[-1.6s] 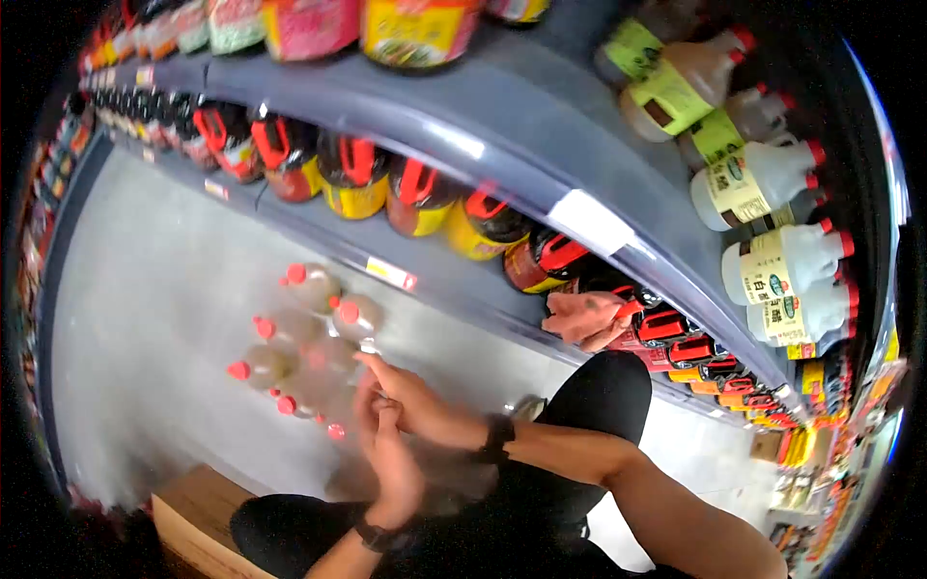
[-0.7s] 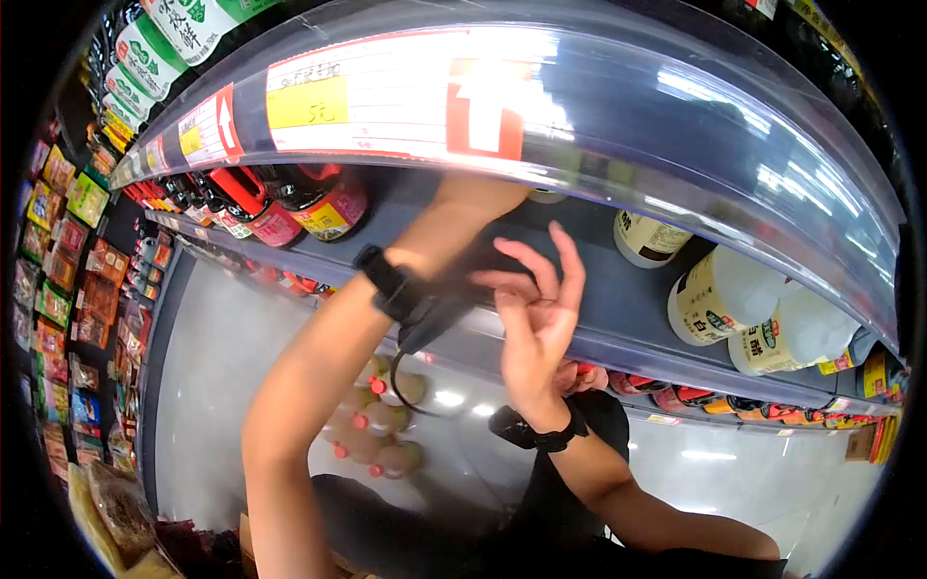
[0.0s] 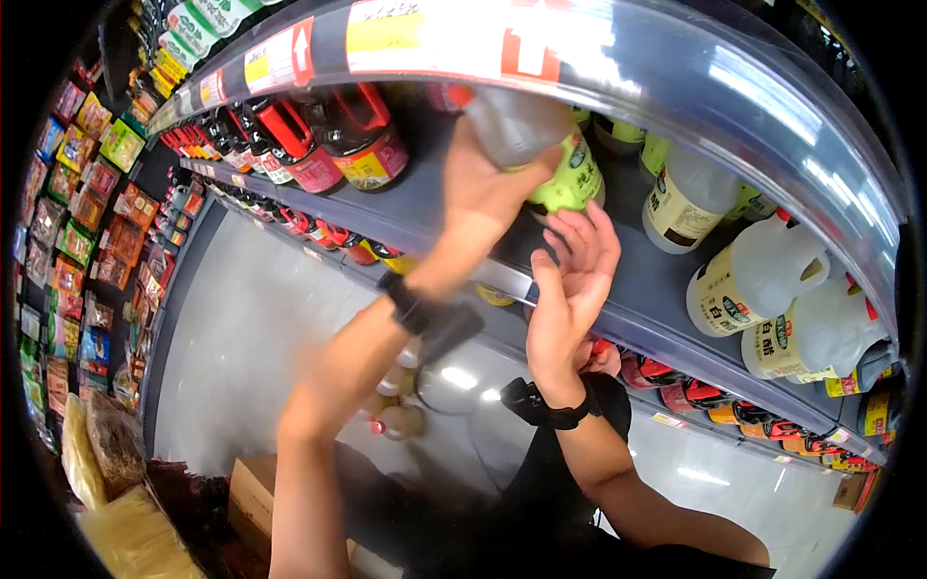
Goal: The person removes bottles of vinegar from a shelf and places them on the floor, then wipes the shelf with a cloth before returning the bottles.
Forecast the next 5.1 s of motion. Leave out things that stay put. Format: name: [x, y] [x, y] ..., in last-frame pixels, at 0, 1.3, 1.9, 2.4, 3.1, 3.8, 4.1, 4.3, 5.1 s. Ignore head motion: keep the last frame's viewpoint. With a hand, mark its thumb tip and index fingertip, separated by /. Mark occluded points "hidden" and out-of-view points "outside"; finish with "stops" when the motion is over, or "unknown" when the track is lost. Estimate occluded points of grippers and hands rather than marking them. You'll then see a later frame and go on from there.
green-label vinegar jug: [536, 148] [407, 419] [425, 407] [405, 405] [421, 402] [417, 393] stops
left hand: [558, 152]/[509, 111] [402, 423]/[417, 396] [425, 405]/[437, 404] [406, 415]/[416, 414] [428, 414]/[433, 407] [423, 410]/[422, 400] [419, 406]/[431, 406] [402, 381]/[421, 375] [468, 77]/[468, 74]
right hand: [544, 250]/[595, 205] [400, 390]/[406, 406] [420, 397]/[424, 408] [399, 410]/[410, 410] [423, 398]/[432, 387] [421, 398]/[422, 384] [421, 386]/[427, 378] [402, 373]/[399, 356] [570, 262]/[560, 248]

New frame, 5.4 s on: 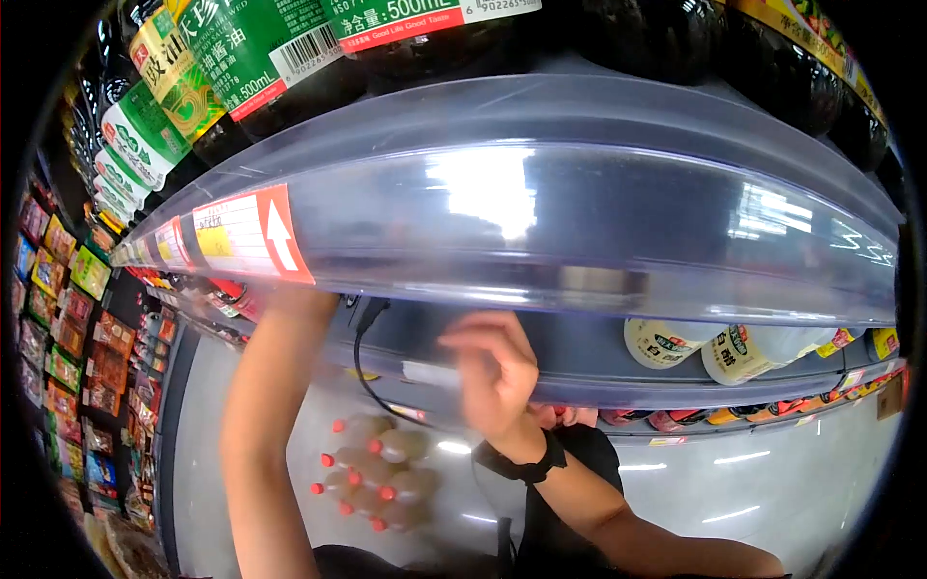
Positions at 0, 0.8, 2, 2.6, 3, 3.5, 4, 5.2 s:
green-label vinegar jug: hidden [444, 402] [450, 532] [437, 486] [443, 494] [445, 478] [428, 465] [421, 458]
left hand: [361, 187]/[363, 185] [473, 518]/[459, 514] [445, 528]/[458, 528] [439, 493]/[449, 489] [440, 498]/[453, 494] [437, 485]/[450, 481] [424, 478]/[437, 472] [415, 479]/[430, 472]
right hand: [465, 344]/[452, 340] [414, 425]/[412, 393] [452, 541]/[418, 511] [435, 505]/[432, 486] [444, 507]/[449, 492] [441, 490]/[450, 485] [427, 480]/[434, 470] [419, 484]/[428, 467]

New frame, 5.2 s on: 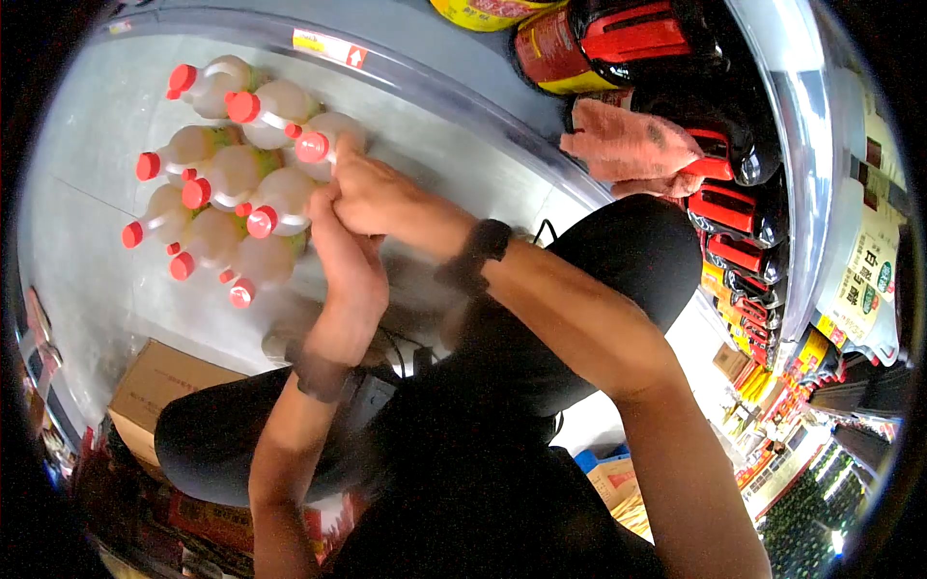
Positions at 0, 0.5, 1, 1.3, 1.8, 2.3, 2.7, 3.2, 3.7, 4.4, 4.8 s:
green-label vinegar jug: hidden hidden hidden hidden hidden hidden hidden hidden hidden [162, 390] [157, 334]
left hand: [319, 190]/[349, 177] [348, 186]/[375, 162] [404, 185]/[460, 134] [806, 266]/[718, 62] unknown
right hand: [327, 203]/[344, 164] [350, 191]/[359, 162] [422, 191]/[426, 131] unknown

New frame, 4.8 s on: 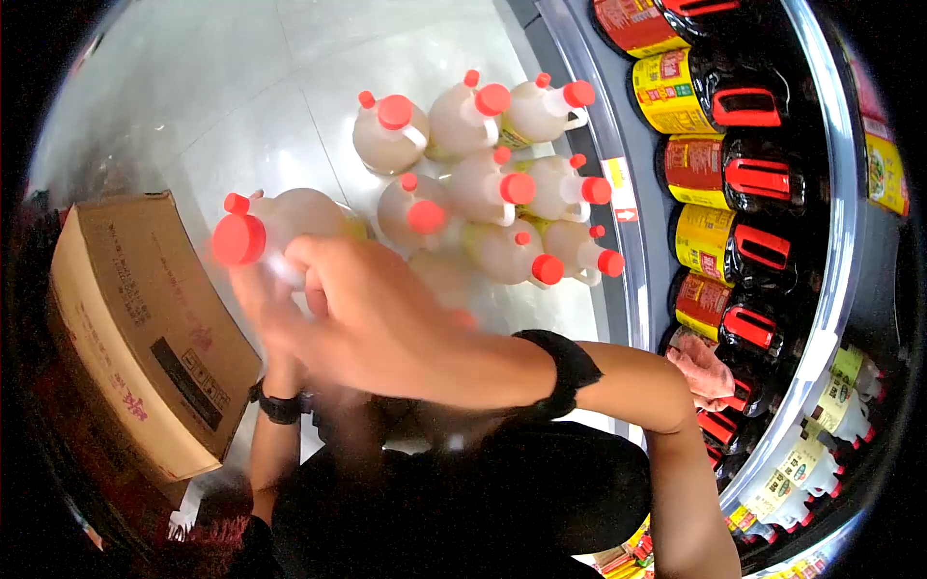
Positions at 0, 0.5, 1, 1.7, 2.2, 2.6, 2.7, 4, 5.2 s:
green-label vinegar jug: [297, 234] [315, 186] [323, 172] stops
cream-label white vinegar jug: [835, 415] [835, 415] [835, 415] [835, 415] [835, 415] [835, 415] [835, 415] [835, 412] [770, 406]
left hand: [240, 234]/[255, 198] [261, 207]/[271, 180] [312, 211]/[297, 181] unknown
right hand: [269, 316]/[320, 313] [282, 245]/[295, 204] [297, 217]/[317, 187] [545, 365]/[547, 329] [630, 385]/[634, 367] [631, 391]/[636, 375] [636, 392]/[640, 377] [711, 430]/[706, 422] [698, 428]/[697, 419]

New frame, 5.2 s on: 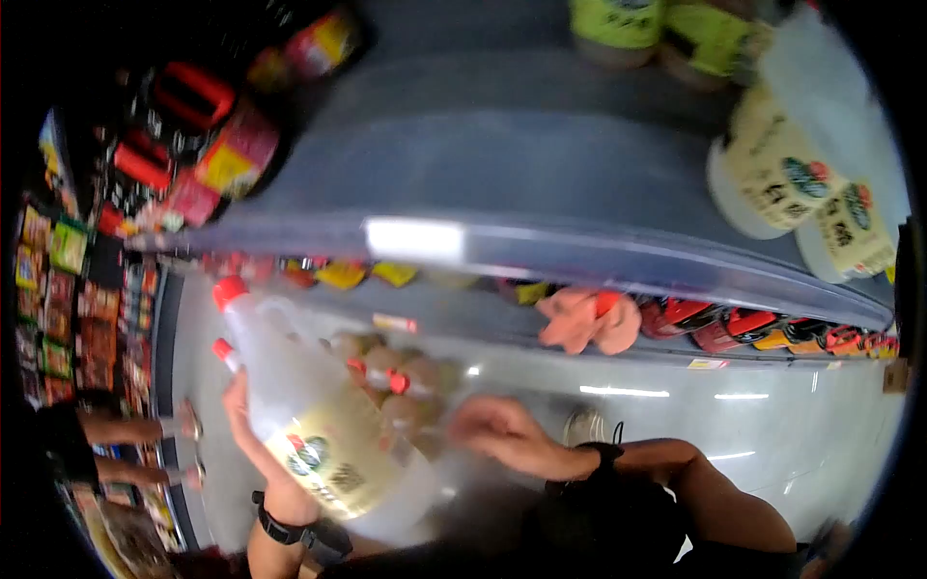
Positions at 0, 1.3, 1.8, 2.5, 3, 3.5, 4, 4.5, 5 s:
cream-label white vinegar jug: [326, 427] [342, 494] [340, 476] [350, 475] stops
green-label vinegar jug: [618, 26] [618, 26] [618, 26] [618, 26] [618, 26] [594, 33] [544, 50] [348, 482] [415, 513]
left hand: [232, 380]/[283, 349] [336, 501]/[343, 483] [347, 489]/[372, 477] [357, 493]/[376, 501] [610, 60]/[556, 22] [605, 28]/outside [622, 32]/outside [377, 518]/[306, 420] [441, 532]/[428, 484]
right hand: [457, 437]/[451, 432] [338, 527]/[349, 516] [346, 509]/[347, 492] [398, 439]/[386, 422] [635, 408]/[626, 382] [762, 401]/[755, 365] [784, 230]/[727, 15] [345, 566]/[336, 545] [409, 557]/[417, 539]

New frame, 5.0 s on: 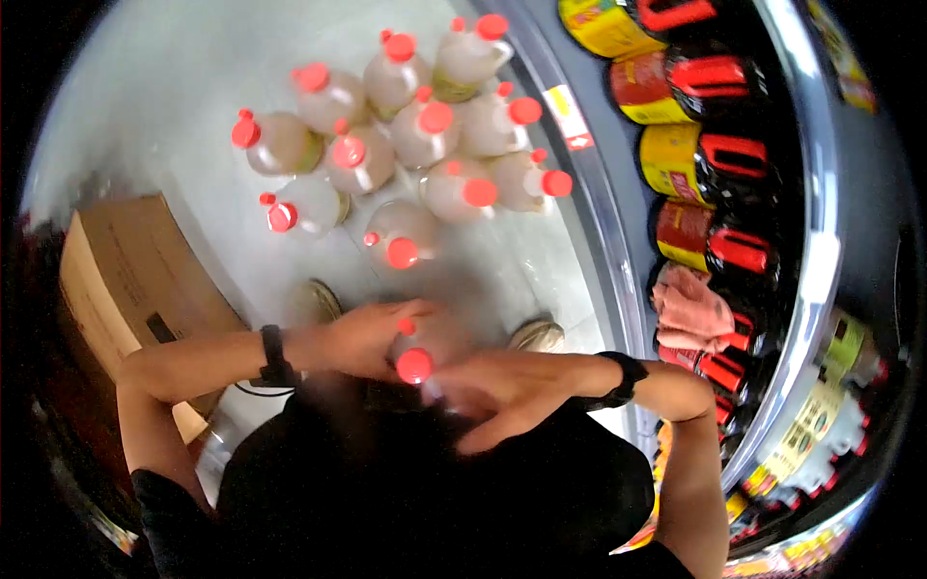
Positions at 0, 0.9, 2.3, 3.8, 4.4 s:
green-label vinegar jug: [424, 350] [349, 264] [356, 246] hidden hidden
left hand: [410, 381]/[444, 310] [324, 299]/[309, 290] [401, 353]/[410, 338] [555, 289]/[575, 269] [628, 387]/[649, 356]
right hand: [468, 453]/[446, 409] [357, 350]/[356, 299] [388, 336]/[384, 267] [807, 471]/[826, 470] [846, 424]/[854, 423]

